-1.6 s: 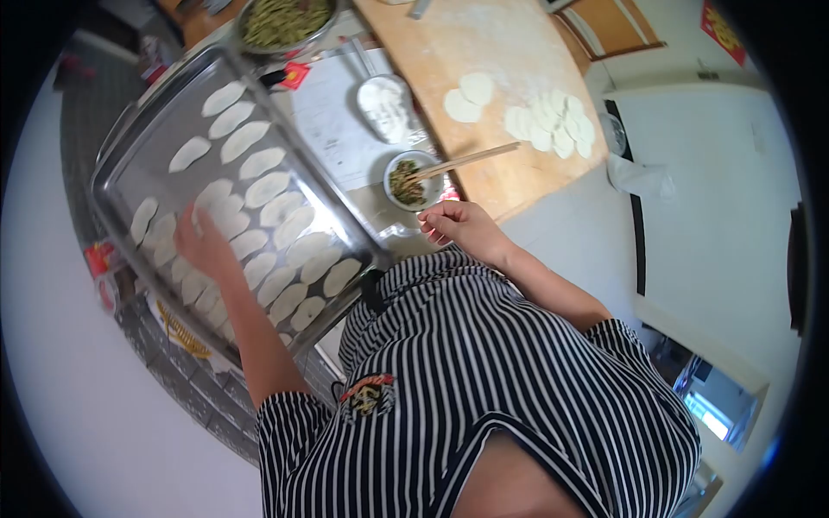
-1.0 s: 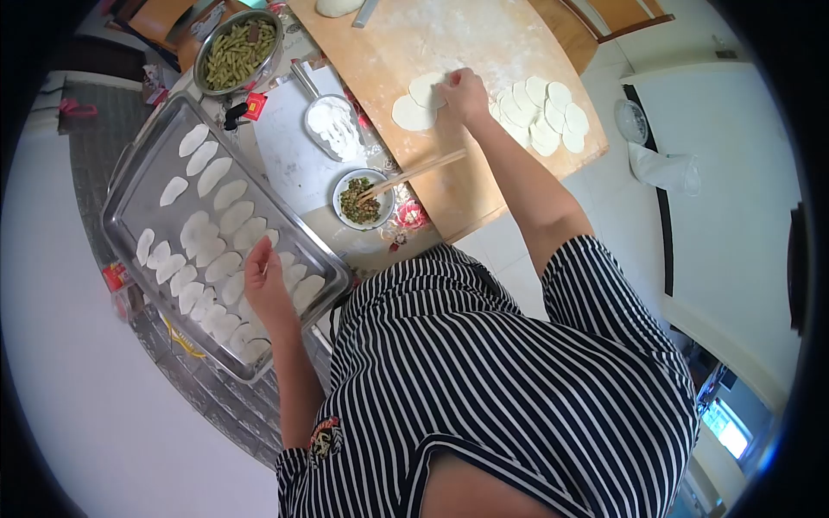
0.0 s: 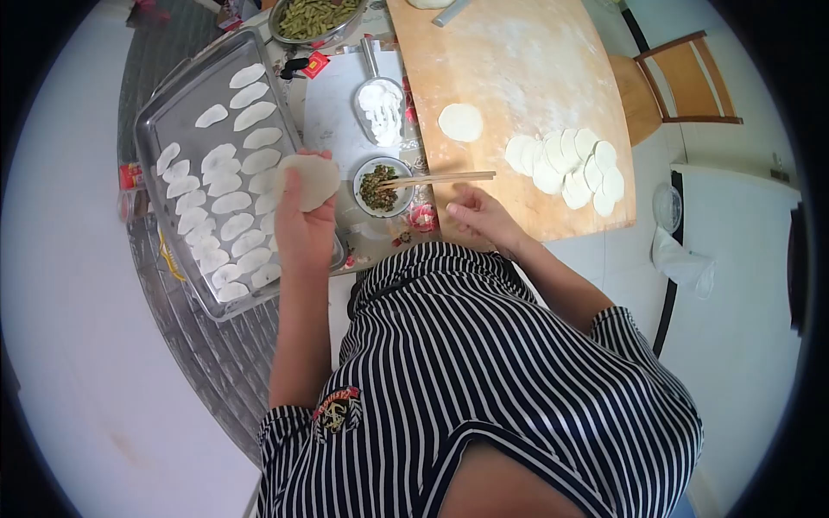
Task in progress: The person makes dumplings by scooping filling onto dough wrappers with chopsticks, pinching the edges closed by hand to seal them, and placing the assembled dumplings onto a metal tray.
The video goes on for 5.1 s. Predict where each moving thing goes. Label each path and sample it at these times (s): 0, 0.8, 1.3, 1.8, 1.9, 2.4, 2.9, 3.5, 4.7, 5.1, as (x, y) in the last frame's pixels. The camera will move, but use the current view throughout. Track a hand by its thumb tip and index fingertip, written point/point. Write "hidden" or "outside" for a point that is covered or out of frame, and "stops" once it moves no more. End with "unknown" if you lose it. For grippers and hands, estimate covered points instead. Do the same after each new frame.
round dumpling wrapper: (310, 181) (302, 232) (311, 245) (320, 230) (334, 221) (348, 206) (324, 209) (360, 217) (404, 271) (398, 251)
left hand: (290, 170)/(304, 153) (289, 221)/(297, 209) (299, 233)/(307, 222) (302, 223)/(313, 211) (312, 214)/(324, 201) (326, 199)/(347, 184) (299, 203)/(319, 187) (322, 198)/(361, 186) (382, 287)/(400, 236) (349, 226)/(389, 215)
right hand: (448, 210)/(446, 199) (426, 174)/(422, 171) (434, 163)/(424, 169) (454, 161)/(440, 166) (458, 160)/(442, 165) (451, 166)/(434, 173) (448, 156)/(432, 162) (404, 237)/(395, 215) (405, 313)/(383, 170) (394, 245)/(358, 197)

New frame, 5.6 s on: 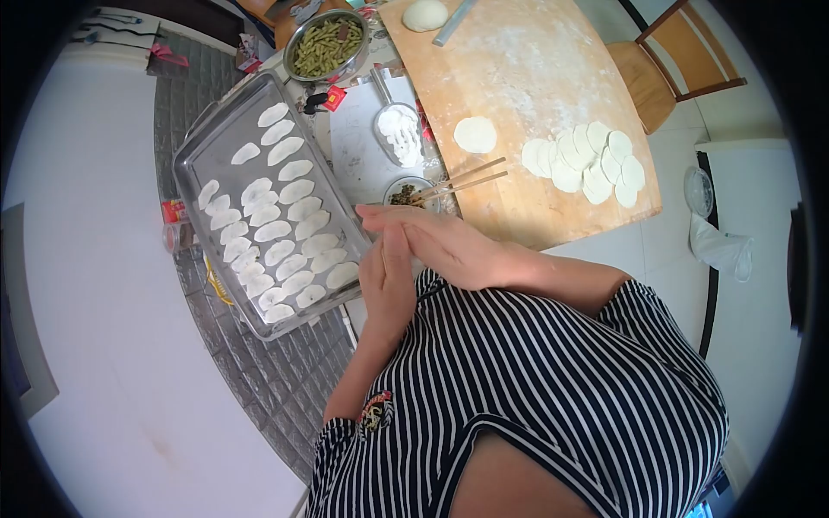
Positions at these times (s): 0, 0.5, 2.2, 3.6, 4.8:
round dumpling wrapper: (405, 234) (403, 224) (235, 142) (242, 141) (242, 141)
round dumpling wrapper: (475, 135) (475, 135) (475, 135) (386, 205) (391, 249)
left hand: (390, 228)/(411, 233) (383, 215)/(394, 191) (238, 159)/(232, 151) (354, 196)/(372, 178) (367, 240)/(379, 231)
right hand: (406, 237)/(372, 215) (397, 233)/(391, 231) (393, 230)/(392, 231) (444, 218)/(451, 215) (449, 181)/(443, 188)

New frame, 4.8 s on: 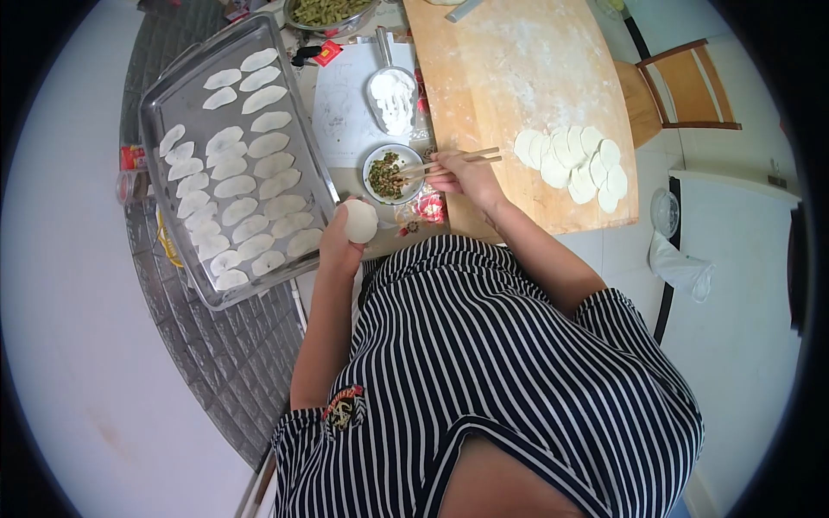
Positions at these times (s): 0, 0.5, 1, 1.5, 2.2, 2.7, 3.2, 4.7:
round dumpling wrapper: (359, 221) (361, 219) (364, 217) (354, 217) (343, 210) (362, 188) (354, 187) (419, 230)
right hand: (443, 152)/(434, 159) (451, 150)/(439, 158) (439, 149)/(426, 158) (450, 149)/(439, 158) (459, 146)/(445, 154) (464, 147)/(446, 159) (473, 138)/(452, 149) (439, 232)/(451, 220)

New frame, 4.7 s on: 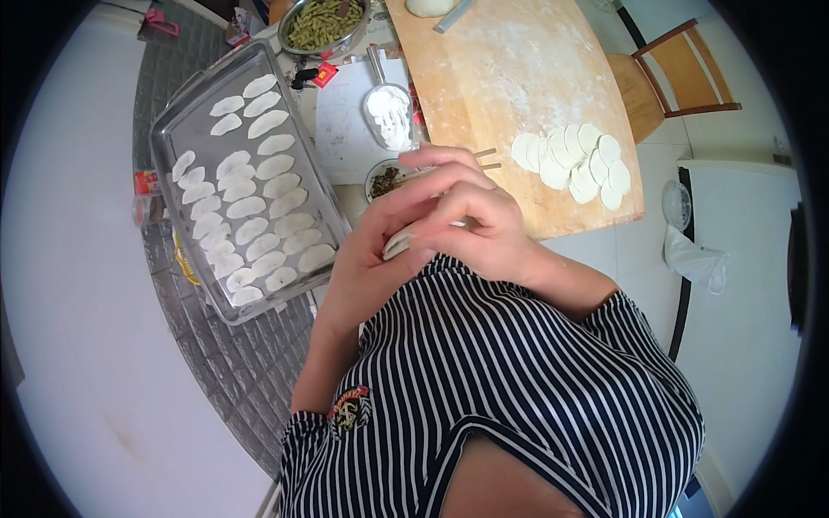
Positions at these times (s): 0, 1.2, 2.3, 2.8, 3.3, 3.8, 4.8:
round dumpling wrapper: (400, 241) hidden (362, 198) (348, 195) (264, 124) (244, 73) (244, 73)
left hand: (436, 247)/(428, 200) (403, 206)/(421, 222) (330, 186)/(354, 180) (312, 194)/(333, 182) (242, 131)/(253, 123) (267, 162)/(274, 157) (346, 224)/(351, 214)
right hand: (420, 242)/(428, 230) (419, 216)/(374, 193) (356, 196)/(346, 196) (322, 199)/(327, 198) (356, 194)/(355, 188) (512, 178)/(512, 183) (565, 153)/(586, 147)

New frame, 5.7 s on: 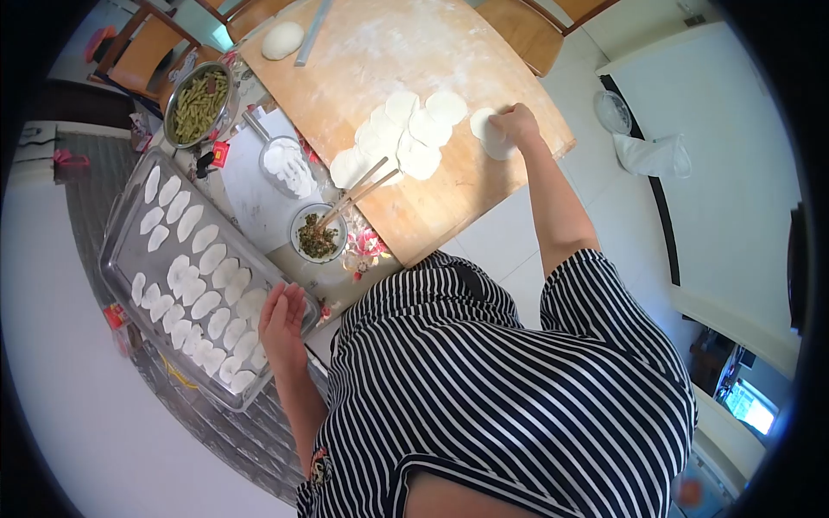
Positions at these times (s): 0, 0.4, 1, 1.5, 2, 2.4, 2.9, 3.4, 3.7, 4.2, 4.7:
pair of wooden chopsticks: (355, 194) (355, 194) (355, 194) (343, 206) (354, 206) (358, 198) (358, 199) (368, 199) (366, 213) (371, 194) (365, 197)
round dumpling wrapper: (487, 124) (478, 129) (381, 254) (283, 305) (284, 303) (287, 306) (287, 305) (296, 282) (301, 261) (279, 266) (280, 268)
left hand: (279, 297)/(281, 284) (304, 276)/(307, 264) (372, 246)/(365, 217) (270, 302)/(270, 284) (271, 303)/(270, 288) (275, 305)/(275, 289) (275, 303)/(276, 288) (279, 282)/(286, 265) (281, 262)/(293, 244) (259, 271)/(269, 247) (249, 269)/(268, 243)
right hand: (492, 117)/(505, 118) (488, 127)/(496, 126) (400, 242)/(402, 236) (337, 193)/(332, 194) (337, 201)/(330, 206) (339, 194)/(335, 200) (344, 189)/(338, 198) (358, 180)/(348, 194) (351, 198)/(344, 211) (356, 181)/(347, 196) (356, 240)/(359, 238)

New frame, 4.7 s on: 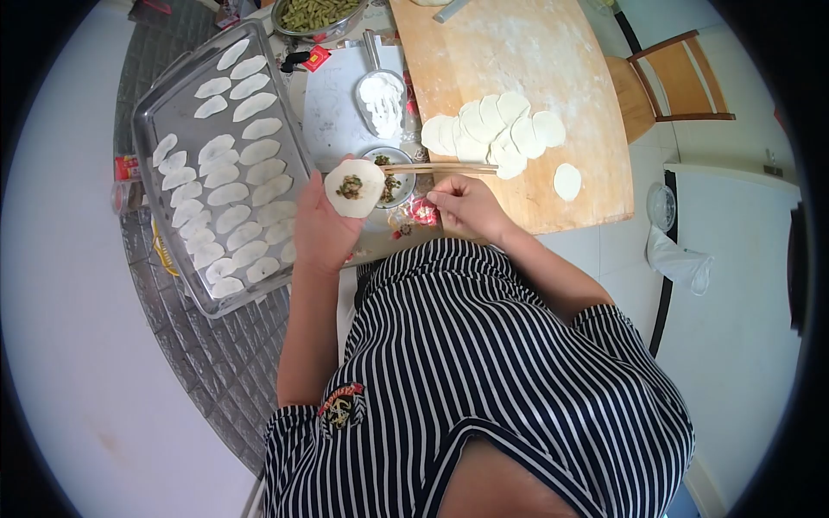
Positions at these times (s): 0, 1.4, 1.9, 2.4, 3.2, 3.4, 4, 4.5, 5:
round dumpling wrapper: (354, 188) (403, 226) (385, 223) (338, 242) (309, 202) (302, 198) (294, 190) (206, 129) (206, 129)
left hand: (317, 175)/(350, 158) (387, 219)/(425, 211) (336, 199)/(378, 183) (263, 223)/(304, 232) (236, 207)/(261, 185) (247, 207)/(266, 189) (227, 189)/(259, 184) (170, 147)/(169, 142) (233, 195)/(236, 182)
right hand: (431, 200)/(431, 199) (417, 285)/(375, 180) (354, 207)/(319, 180) (271, 229)/(247, 213) (261, 212)/(266, 208) (255, 205)/(256, 207) (270, 193)/(273, 199) (384, 165)/(376, 170) (517, 136)/(527, 138)

